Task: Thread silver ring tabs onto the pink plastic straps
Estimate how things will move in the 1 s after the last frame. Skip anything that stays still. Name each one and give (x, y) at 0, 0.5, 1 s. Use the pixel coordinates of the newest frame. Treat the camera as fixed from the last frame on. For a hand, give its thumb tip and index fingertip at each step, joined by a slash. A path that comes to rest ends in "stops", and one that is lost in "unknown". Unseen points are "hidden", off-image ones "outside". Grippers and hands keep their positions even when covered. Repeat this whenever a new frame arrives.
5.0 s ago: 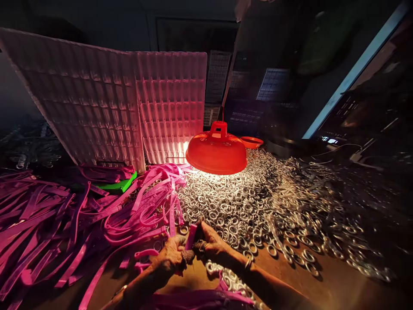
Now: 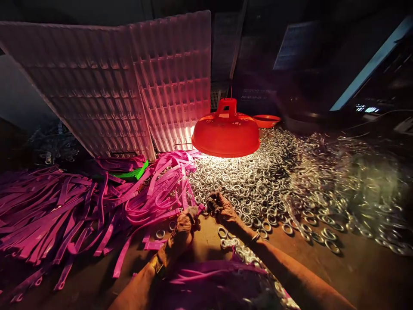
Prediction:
silver ring tab: (209, 202) (209, 211) (208, 211)
left hand: (201, 215)/(202, 213) (196, 211)/(198, 223) (203, 214)/(203, 221)
right hand: (206, 199)/(211, 201) (204, 213)/(202, 210) (207, 207)/(212, 211)

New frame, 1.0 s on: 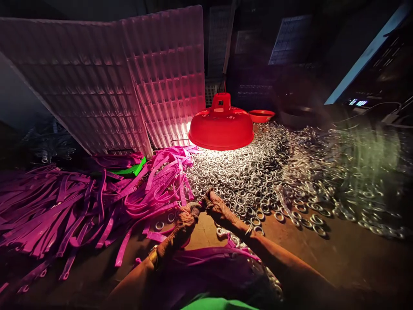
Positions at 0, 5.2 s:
left hand: (199, 205)/(200, 212) (204, 203)/(205, 200)
right hand: (204, 198)/(208, 202) (214, 196)/(214, 194)

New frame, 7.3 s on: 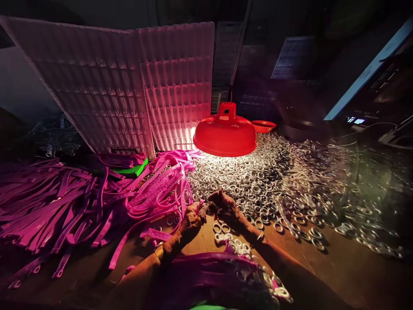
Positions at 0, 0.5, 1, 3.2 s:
pink plastic strap: (197, 208) (192, 211) (190, 217) (198, 266)
silver ring tab: (209, 206) (201, 212) hidden hidden
left hand: (210, 209)/(209, 213) (208, 210)/(202, 219) (187, 200)/(196, 210) (217, 273)/(218, 289)
right hand: (213, 199)/(212, 204) (212, 221)/(210, 217) unknown

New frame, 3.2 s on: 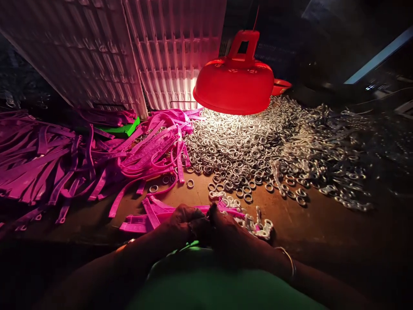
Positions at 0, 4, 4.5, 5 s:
pink plastic strap: (194, 215) hidden (191, 171) (180, 176)
right hand: (206, 234)/(204, 228) (217, 149)/(214, 146) (219, 124)/(215, 125) (223, 152)/(221, 161)

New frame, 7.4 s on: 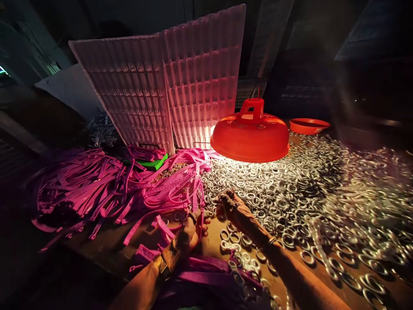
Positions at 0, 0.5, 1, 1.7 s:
pink plastic strap: (199, 223) (205, 212) (202, 219) (192, 268)
silver ring tab: (221, 201) (216, 210) (214, 216) (213, 279)
right hand: (220, 197)/(221, 198) (216, 212)/(214, 209) (214, 211)/(218, 217) (206, 294)/(208, 289)

